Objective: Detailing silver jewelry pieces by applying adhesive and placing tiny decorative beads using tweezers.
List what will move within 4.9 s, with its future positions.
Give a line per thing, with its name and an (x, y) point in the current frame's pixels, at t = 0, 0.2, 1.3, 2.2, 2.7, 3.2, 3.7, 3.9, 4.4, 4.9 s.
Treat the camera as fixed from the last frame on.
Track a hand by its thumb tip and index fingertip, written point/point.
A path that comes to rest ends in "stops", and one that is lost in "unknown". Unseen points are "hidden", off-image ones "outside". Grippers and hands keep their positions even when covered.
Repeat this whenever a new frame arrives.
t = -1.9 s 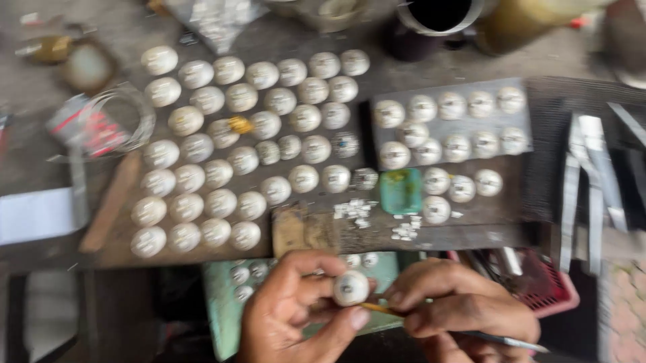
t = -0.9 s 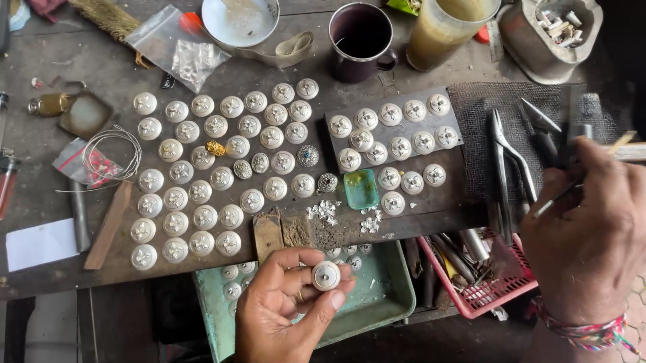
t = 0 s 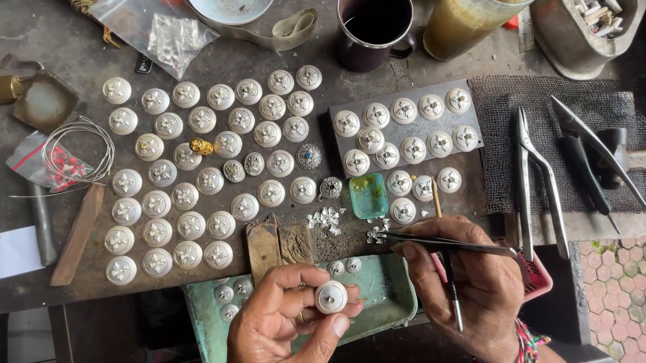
round silver dome ornament: (331, 297) (332, 297) (311, 292) (314, 297) (323, 299) stops
thin paintbrush: (446, 256) (447, 255) (424, 339) (419, 301) (404, 303) (407, 302) (408, 304) stops
flat steel tweezers: (449, 243) (449, 242) (374, 339) (417, 281) (401, 281) (408, 285) (414, 293) (413, 293) (413, 295) (414, 301)
left hand: (344, 313)/(326, 281) (345, 311)/(326, 281) (324, 313)/(308, 278) (331, 317)/(308, 280) (338, 320)/(319, 284) (336, 319)/(319, 281) stops
right hand: (410, 244)/(419, 231) (410, 242)/(418, 229) (390, 357)/(373, 329) (390, 299)/(395, 285) (374, 300)/(376, 293) (376, 305)/(386, 287) (376, 308)/(388, 293) (377, 307)/(386, 293) (377, 309)/(388, 294) (376, 309)/(383, 298)

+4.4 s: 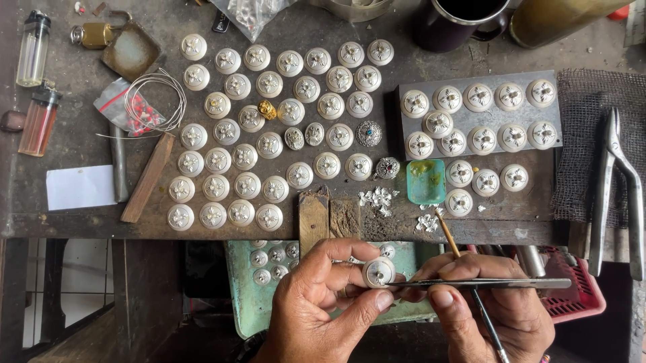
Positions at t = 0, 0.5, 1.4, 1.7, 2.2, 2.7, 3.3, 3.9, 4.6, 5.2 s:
round silver dome ornament: (378, 273) (379, 271) (380, 272) (380, 276) (383, 278) (377, 265) (372, 272) (376, 277) (393, 289) (392, 287)
thin paintbrush: (474, 292) (473, 295) (555, 258) (524, 244) (513, 236) (532, 278) (498, 305) (488, 298) (494, 285) (491, 284)
flat steel tweezers: (478, 283) (479, 290) (561, 257) (532, 240) (519, 225) (547, 272) (503, 295) (482, 277) (480, 261) (479, 261)
left hand: (388, 297)/(380, 257) (390, 296)/(379, 254) (391, 292)/(379, 254) (389, 297)/(376, 259) (392, 299)/(381, 262) (393, 282)/(372, 249) (387, 292)/(369, 254) (393, 300)/(369, 260) (392, 305)/(395, 272) (391, 303)/(395, 271)
right hand: (439, 291)/(452, 278) (439, 291)/(447, 282) (513, 236)/(520, 225) (482, 228)/(502, 217) (479, 216)/(487, 204) (496, 265)/(508, 262) (470, 304)/(473, 287) (457, 288)/(459, 279) (463, 277)/(457, 265) (460, 276)/(456, 267)

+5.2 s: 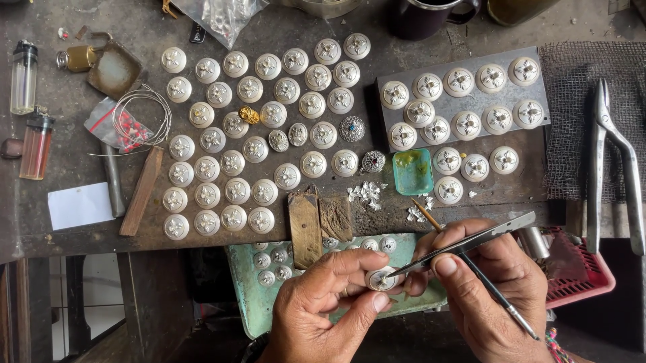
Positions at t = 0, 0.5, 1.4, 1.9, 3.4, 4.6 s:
thin paintbrush: (474, 268) (483, 280) (475, 290) (476, 288) (473, 287) outside
flat steel tweezers: (461, 246) (481, 259) (483, 280) (486, 279) (481, 279) outside
left hand: (382, 295)/(383, 263) (385, 297)/(381, 261) (387, 303)/(381, 263) (387, 300)/(377, 265) (386, 299)/(377, 265) (383, 305)/(370, 280)
right hand: (443, 263)/(441, 254) (453, 275)/(455, 261) (440, 288)/(454, 276) (443, 284)/(452, 273) (439, 286)/(450, 272) outside

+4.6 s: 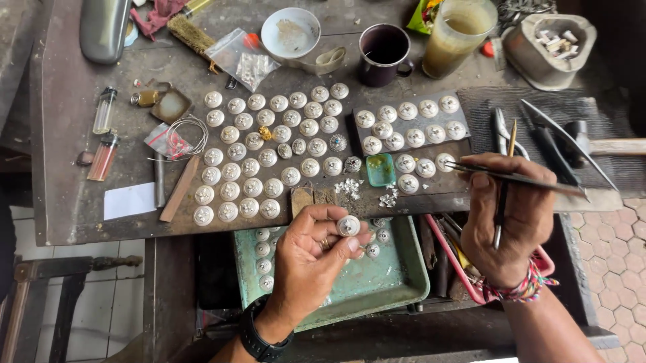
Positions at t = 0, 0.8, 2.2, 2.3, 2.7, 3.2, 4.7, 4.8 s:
round silver dome ornament: (348, 226) (357, 230) (351, 246) (350, 246) (349, 240) hidden (340, 214) (340, 215)
thin paintbrush: (504, 185) (571, 146) (411, 174) (410, 175) (414, 174) (442, 183) (399, 225) (397, 223)
flat steel tweezers: (515, 177) (543, 135) (525, 132) stops
left hand: (357, 239)/(346, 220) (365, 248)/(359, 214) (336, 247)/(343, 237) (337, 247)/(343, 237) (334, 244)/(343, 231) unknown
right hand: (489, 178)/(505, 168) (554, 142)/(561, 120) (396, 172)/(393, 158) (395, 172)/(393, 159) (399, 172)/(402, 160) (424, 184)/(428, 179) (388, 225)/(381, 229) (385, 223)/(381, 227)

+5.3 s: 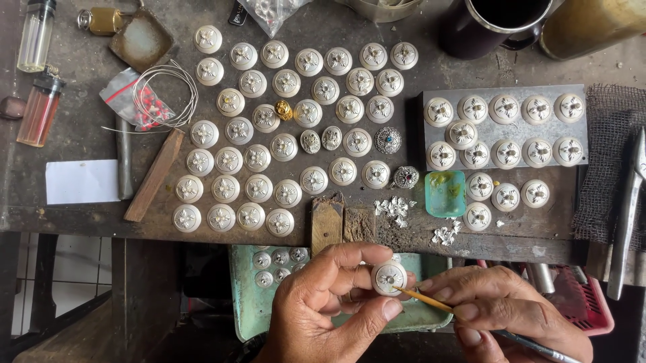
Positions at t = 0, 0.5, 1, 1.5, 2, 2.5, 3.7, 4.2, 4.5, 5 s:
thin paintbrush: (487, 327) (511, 332) outside outside (620, 295) (551, 264) (541, 271) (527, 267) (524, 267) (544, 334)
flat steel tweezers: outside outside outside outside (641, 312) (548, 271) (551, 280) (530, 273) (522, 275) (490, 328)
right hand: (464, 316)/(458, 326) (492, 333)/(477, 325) outside outside (588, 290)/(594, 270) (514, 245)/(524, 238) (494, 262)/(509, 248) (488, 261)/(497, 246) (484, 262)/(495, 249) (496, 340)/(495, 339)

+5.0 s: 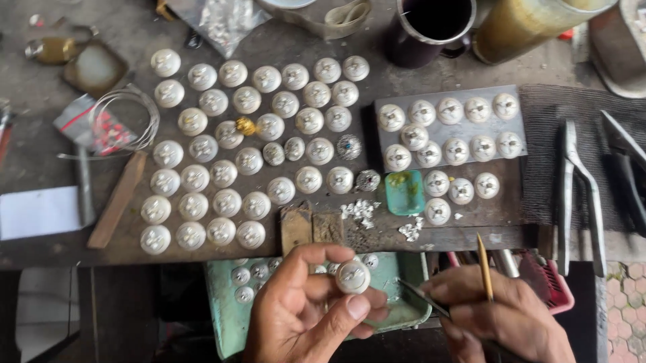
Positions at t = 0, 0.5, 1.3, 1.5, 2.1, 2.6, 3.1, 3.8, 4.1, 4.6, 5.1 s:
round silver dome ornament: (352, 276) (347, 284) (358, 288) stops
thin paintbrush: (493, 313) (469, 313) (461, 297) (456, 294) (450, 294) (452, 298) (456, 315) (452, 323) stops
flat steel tweezers: (449, 314) (456, 331) (458, 284) (453, 282) (447, 280) (451, 287) (469, 336) (445, 341) stops
left hand: (364, 298)/(352, 259) (358, 306)/(347, 266) (369, 312)/(359, 269) stops
right hand: (453, 324)/(452, 324) (433, 324)/(442, 341) (437, 300)/(436, 283) (433, 296)/(432, 281) (423, 294)/(423, 280) (424, 298)/(430, 285) (425, 326)/(431, 311) (415, 331)/(416, 329) (418, 326)/(419, 325) (416, 330)/(417, 328) (416, 334)/(416, 325)

